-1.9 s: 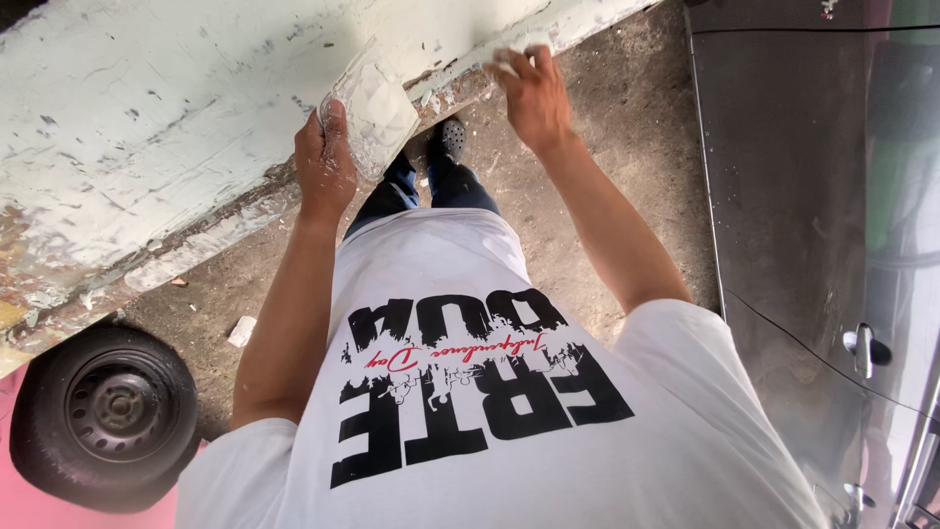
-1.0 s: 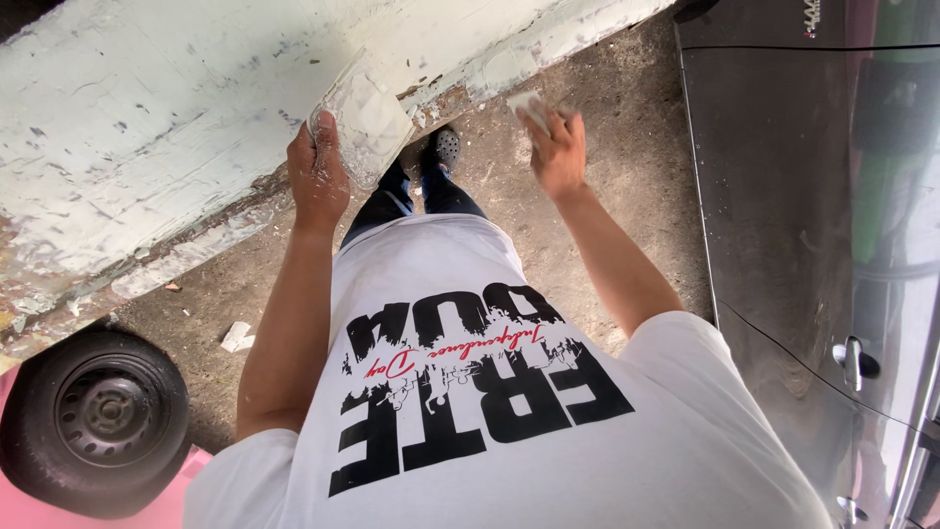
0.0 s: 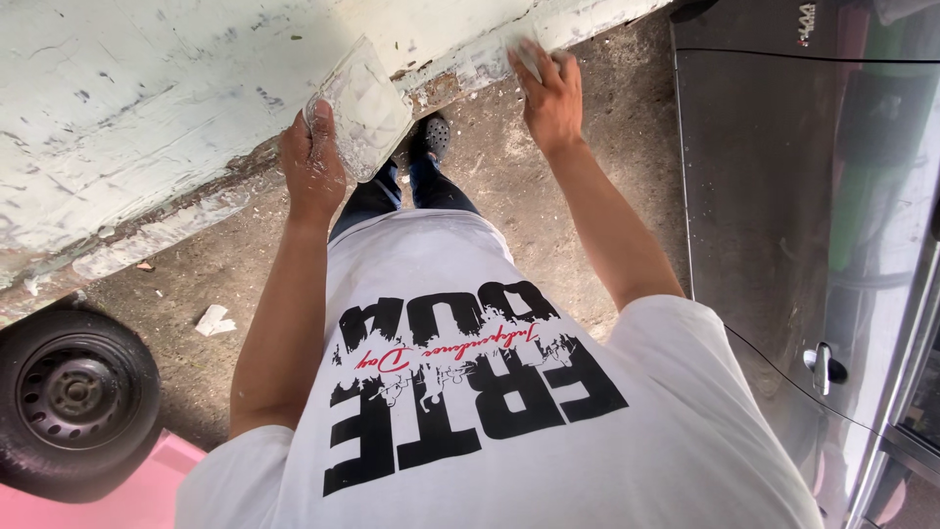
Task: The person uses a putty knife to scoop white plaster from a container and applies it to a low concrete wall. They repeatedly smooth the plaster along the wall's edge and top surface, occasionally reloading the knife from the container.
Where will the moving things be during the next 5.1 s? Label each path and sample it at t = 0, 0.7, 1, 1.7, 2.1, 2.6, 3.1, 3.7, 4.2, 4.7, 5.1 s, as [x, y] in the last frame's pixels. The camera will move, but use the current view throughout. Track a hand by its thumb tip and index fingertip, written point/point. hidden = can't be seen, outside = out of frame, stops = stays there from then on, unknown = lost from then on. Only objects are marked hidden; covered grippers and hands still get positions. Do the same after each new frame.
small flat putty knife: [526, 53] [540, 54] [524, 93] [470, 75] [490, 107] [515, 110] [501, 127] [499, 123] [484, 92] [497, 90] [472, 95]
left hand: [320, 104]/[330, 125] [321, 99]/[330, 124] [318, 98]/[328, 126] [317, 97]/[328, 132] [317, 98]/[328, 133] [319, 94]/[329, 126] [320, 93]/[331, 129] [324, 93]/[332, 123] [321, 86]/[330, 123] [327, 87]/[335, 110] [334, 87]/[341, 122]
right hand: [537, 75]/[513, 53] [535, 74]/[510, 69] [530, 101]/[504, 88] [489, 96]/[455, 77] [515, 128]/[479, 109] [527, 120]/[502, 107] [513, 144]/[486, 127] [512, 142]/[485, 124] [508, 112]/[476, 101] [514, 116]/[484, 93] [487, 108]/[456, 89]

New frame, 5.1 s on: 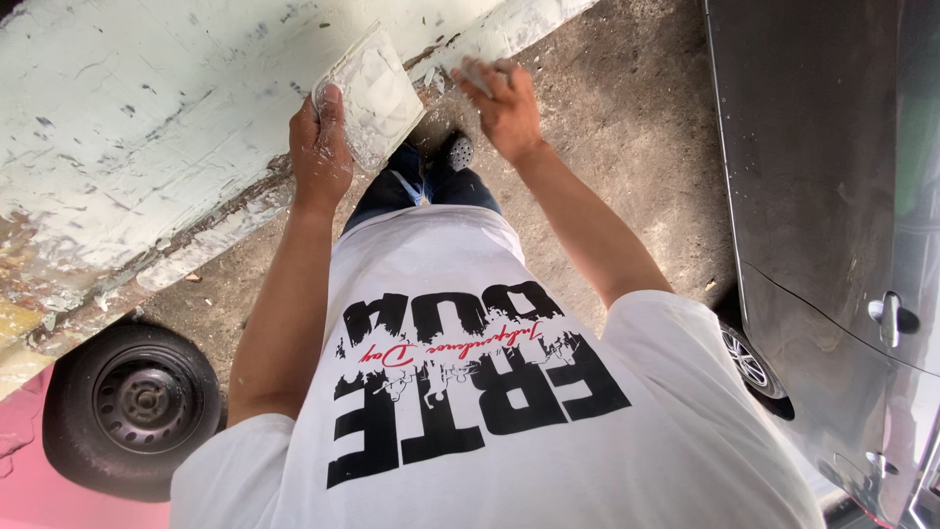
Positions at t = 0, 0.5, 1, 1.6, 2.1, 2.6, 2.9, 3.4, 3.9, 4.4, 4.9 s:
square plastic plaster tray: [370, 98] [368, 100] [369, 105] [366, 101] [358, 105] [355, 109] [357, 109] [353, 109] [352, 112] [346, 115] [330, 136]
small flat putty knife: [474, 76] [484, 63] [487, 104] [479, 100] [459, 73] [483, 118] [455, 86] [493, 81] [507, 83] [521, 73] [480, 81]
left hand: [332, 90]/[345, 124] [329, 90]/[340, 121] [329, 89]/[340, 125] [325, 90]/[336, 125] [316, 99]/[332, 126] [314, 103]/[332, 134] [314, 104]/[331, 130] [310, 106]/[325, 117] [309, 104]/[329, 136] [305, 109]/[325, 140] [284, 145]/[292, 138]
right hand: [492, 87]/[457, 73] [495, 76]/[463, 63] [500, 124]/[484, 107] [480, 107]/[478, 116] [480, 75]/[449, 59] [501, 123]/[472, 107] [468, 77]/[441, 71] [503, 69]/[476, 61] [523, 74]/[492, 64] [538, 69]/[504, 59] [502, 79]/[465, 72]

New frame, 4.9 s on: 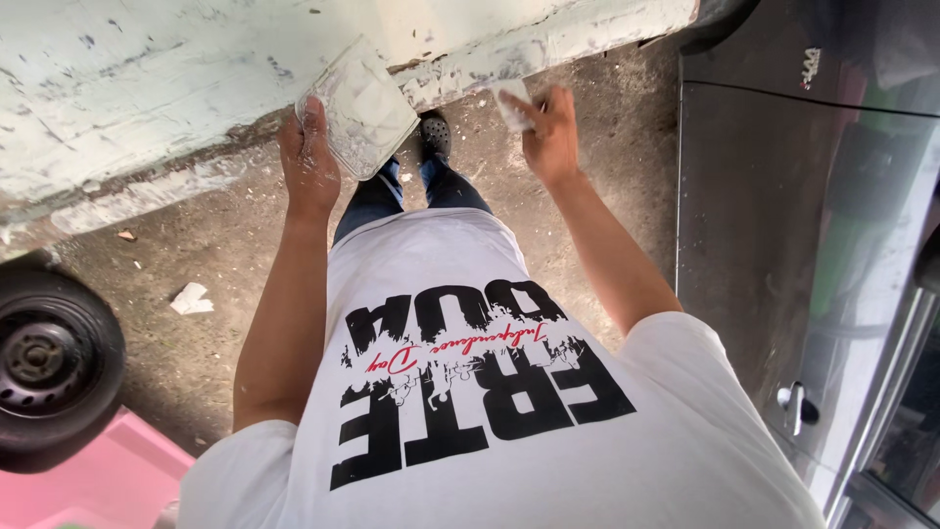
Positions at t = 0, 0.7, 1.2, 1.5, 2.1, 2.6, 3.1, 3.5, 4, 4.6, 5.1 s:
square plastic plaster tray: [361, 109] [340, 128] [322, 131] [324, 126] [335, 129] [330, 100] [301, 176] [408, 209] [414, 251] [406, 272] [331, 316]
small flat putty knife: [513, 103] [467, 75] [442, 71] [446, 96] [446, 111] [467, 87] [334, 133] [395, 199] [415, 250] [404, 287] [356, 277]
left hand: [315, 103]/[319, 99] [283, 135]/[299, 125] [262, 145]/[285, 128] [265, 139]/[284, 120] [278, 142]/[295, 121] [263, 112]/[293, 93] [235, 184]/[267, 159] [362, 227]/[399, 221] [373, 267]/[405, 255] [367, 300]/[392, 271] [297, 338]/[331, 317]
right hand: [531, 107]/[502, 90] [478, 79]/[451, 63] [458, 76]/[428, 59] [469, 112]/[435, 95] [459, 109]/[427, 98] [460, 93]/[447, 70] [357, 118]/[312, 145] [405, 181]/[384, 220] [414, 230]/[404, 262] [391, 275]/[395, 296] [363, 262]/[346, 276]

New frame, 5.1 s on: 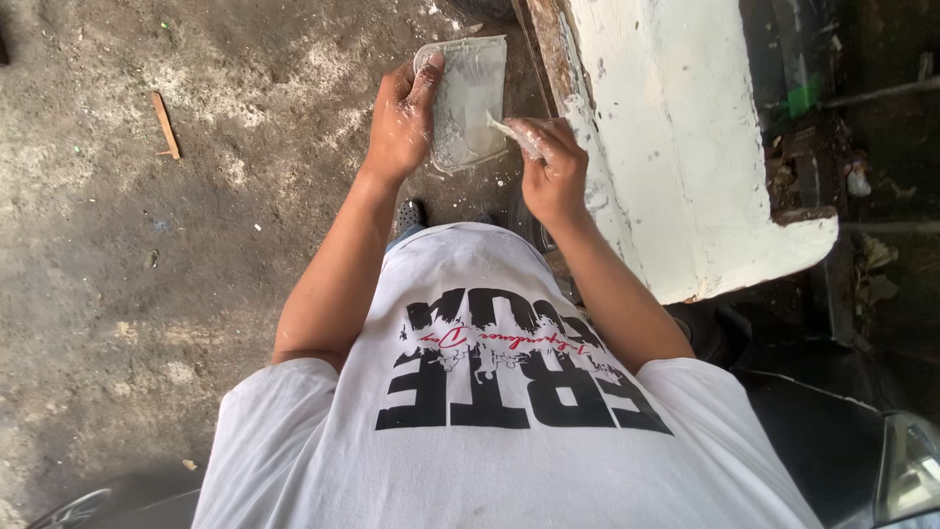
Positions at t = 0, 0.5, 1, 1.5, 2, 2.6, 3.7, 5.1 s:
square plastic plaster tray: [463, 103] [437, 59] [473, 37] outside outside outside stops
small flat putty knife: [510, 132] [473, 103] [547, 49] [612, 135] [619, 111] [611, 96] [631, 99] [608, 142]
left hand: [436, 58]/[444, 92] [425, 54]/[426, 72] [451, 22]/[446, 26] outside outside outside outside outside
right hand: [528, 140]/[516, 123] [474, 108]/[468, 105] [558, 60]/[557, 59] [616, 139]/[616, 136] [602, 128]/[620, 101] [595, 116]/[616, 88] [609, 127]/[638, 97] [596, 160]/[613, 134]

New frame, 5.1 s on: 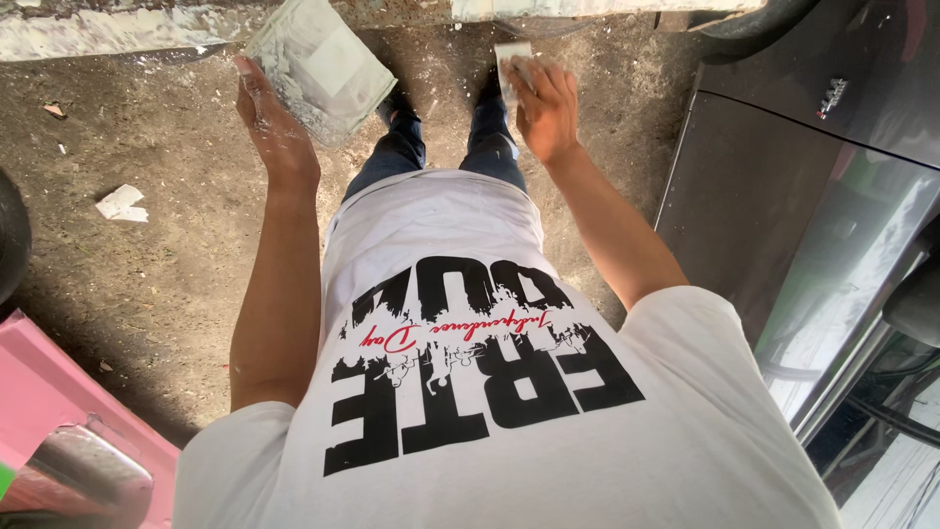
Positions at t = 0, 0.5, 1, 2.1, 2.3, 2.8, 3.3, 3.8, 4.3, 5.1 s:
square plastic plaster tray: [317, 66] [319, 81] [315, 88] [316, 107] [329, 113] [270, 119] [180, 137] [234, 120] [269, 119] [260, 105]
small flat putty knife: [514, 66] [509, 64] [488, 62] [437, 59] [393, 97] [308, 144] [251, 153] [260, 113] [332, 84] [356, 38]
left hand: [256, 90]/[242, 61] [254, 102]/[242, 71] [245, 105]/[229, 78] [252, 130]/[246, 97] [266, 129]/[261, 100] [240, 156]/[237, 112] [202, 200]/[159, 131] [261, 182]/[232, 131] [230, 183]/[251, 157] [188, 146]/[227, 119]
right hand: [532, 83]/[505, 63] [523, 74]/[500, 60] [507, 70]/[482, 51] [449, 78]/[453, 51] [400, 96]/[393, 68] [309, 150]/[298, 127] [264, 160]/[259, 147] [275, 125]/[271, 114] [342, 90]/[337, 77] [367, 40]/[360, 35]

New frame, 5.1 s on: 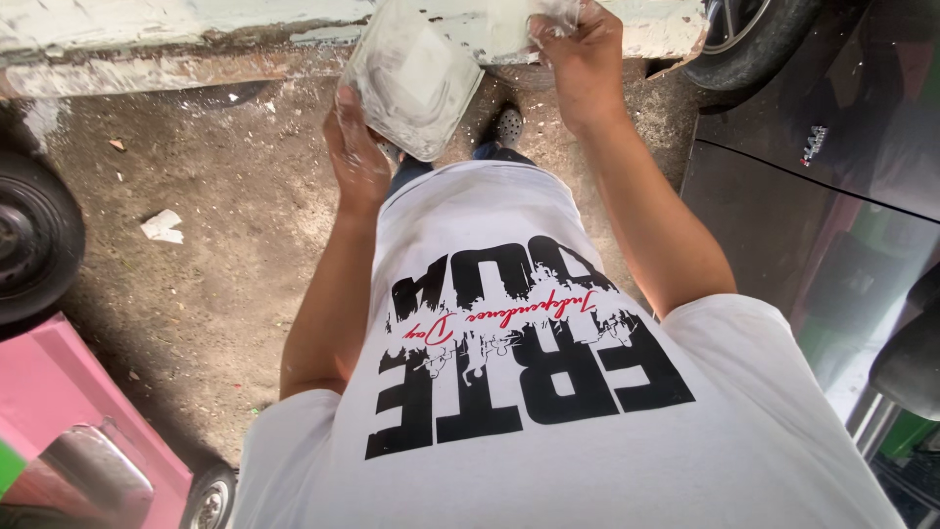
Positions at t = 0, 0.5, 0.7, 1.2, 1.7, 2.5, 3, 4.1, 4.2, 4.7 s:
square plastic plaster tray: [413, 78] [407, 80] [413, 79] [434, 81] [361, 95] [344, 110] [346, 107] [355, 99] [352, 86] [405, 69]
small flat putty knife: [521, 22] [487, 77] [477, 98] [442, 123] [531, 84] [485, 64] [493, 82] [455, 121] [446, 96] [525, 119]
left hand: [347, 106]/[375, 89] [325, 71]/[351, 40] [343, 66]/[369, 47] [379, 75]/[391, 65] [307, 100]/[333, 81] [288, 118]/[298, 107] [291, 116]/[298, 97] [286, 110]/[307, 93] [288, 111]/[305, 90] [336, 50]/[354, 42]
right hand: [531, 26]/[527, 19] [503, 70]/[496, 62] [492, 95]/[491, 79] [455, 122]/[451, 107] [538, 99]/[527, 74] [490, 91]/[474, 70] [500, 103]/[481, 80] [462, 139]/[439, 119] [460, 129]/[436, 108] [521, 150]/[510, 117]

